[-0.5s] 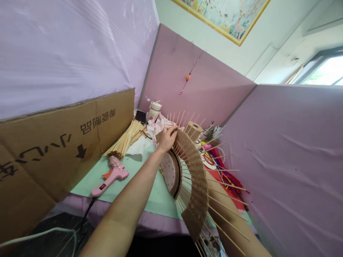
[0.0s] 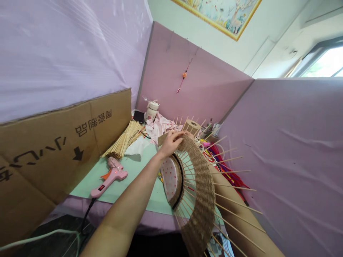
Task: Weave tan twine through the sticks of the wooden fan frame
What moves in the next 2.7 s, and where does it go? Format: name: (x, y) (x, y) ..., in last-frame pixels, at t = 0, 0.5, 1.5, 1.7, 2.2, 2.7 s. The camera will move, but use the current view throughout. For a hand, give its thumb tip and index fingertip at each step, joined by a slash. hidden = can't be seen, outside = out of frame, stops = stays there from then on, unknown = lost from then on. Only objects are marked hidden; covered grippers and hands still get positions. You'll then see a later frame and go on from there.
tan twine strand: hidden (179, 127) (178, 125) (177, 125) (181, 121) (175, 118)
left hand: (181, 139)/(185, 133) (176, 135)/(180, 132) (172, 135)/(177, 123) (172, 135)/(180, 129) stops

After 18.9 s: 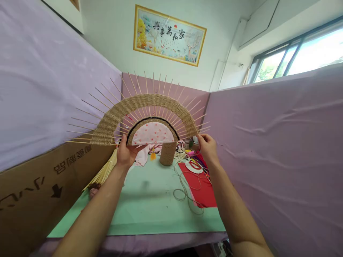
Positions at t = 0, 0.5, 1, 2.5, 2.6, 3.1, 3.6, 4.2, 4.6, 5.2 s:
semicircular woven fan frame: (151, 114) (168, 139) (167, 148) (163, 157) stops
tan twine strand: (185, 187) (194, 195) (188, 193) (194, 205) (192, 205) (202, 191) (206, 193) (193, 204) stops
left hand: (125, 134)/(135, 133) (141, 151)/(148, 149) (161, 168)/(160, 163) (180, 186)/(177, 174) (182, 187)/(178, 174) (179, 185)/(175, 173) (178, 185)/(175, 173) (180, 185)/(176, 173) stops
right hand: (197, 134)/(197, 138) (213, 173)/(213, 178) (197, 179)/(194, 181) (201, 209)/(197, 202) (198, 211)/(191, 205) (217, 196)/(210, 192) (222, 193)/(216, 191) (189, 209)/(182, 203) (193, 211)/(185, 203) (198, 212)/(191, 204)

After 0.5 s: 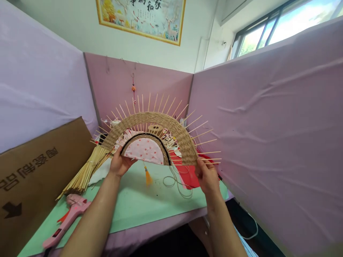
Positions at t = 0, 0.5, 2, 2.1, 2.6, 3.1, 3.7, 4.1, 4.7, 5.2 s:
semicircular woven fan frame: (148, 130) (149, 140) (146, 149) stops
tan twine strand: (180, 182) (173, 182) (180, 192) (177, 194) (186, 178) (190, 178) (180, 191) (181, 192) (181, 192) (188, 185)
left hand: (122, 146)/(129, 144) (146, 161)/(144, 156) (167, 175)/(163, 164) stops
right hand: (197, 158)/(197, 162) (182, 167)/(179, 169) (186, 195)/(182, 188) (183, 198)/(176, 193) (200, 181)/(194, 178) (205, 176)/(200, 175) (176, 196)/(169, 192) (179, 197)/(172, 191) (185, 197)/(178, 191) (199, 182)/(198, 184)

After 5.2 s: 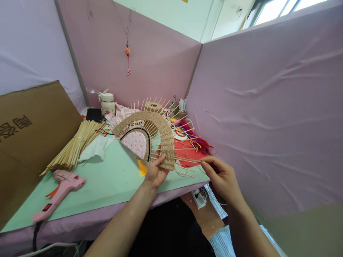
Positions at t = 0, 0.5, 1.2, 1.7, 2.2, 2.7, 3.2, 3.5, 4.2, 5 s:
tan twine strand: (189, 165) (177, 176) (177, 175) (188, 170) (174, 177) (185, 167) (185, 167) (190, 167) (186, 164) (186, 157)
left hand: (165, 156)/(161, 143) (164, 155)/(160, 143) (168, 157)/(166, 144) (168, 158)/(164, 144) (168, 157)/(165, 144) (169, 158)/(167, 145) (169, 160)/(167, 147) (169, 160)/(168, 146) (169, 161)/(168, 147) (169, 163)/(168, 151)
right hand: (201, 163)/(199, 164) (177, 182)/(175, 185) (177, 183)/(173, 185) (200, 173)/(200, 179) (173, 189)/(173, 195) (190, 161)/(190, 165) (190, 161)/(190, 165) (201, 168)/(199, 170) (194, 158)/(194, 161) (193, 152)/(195, 155)

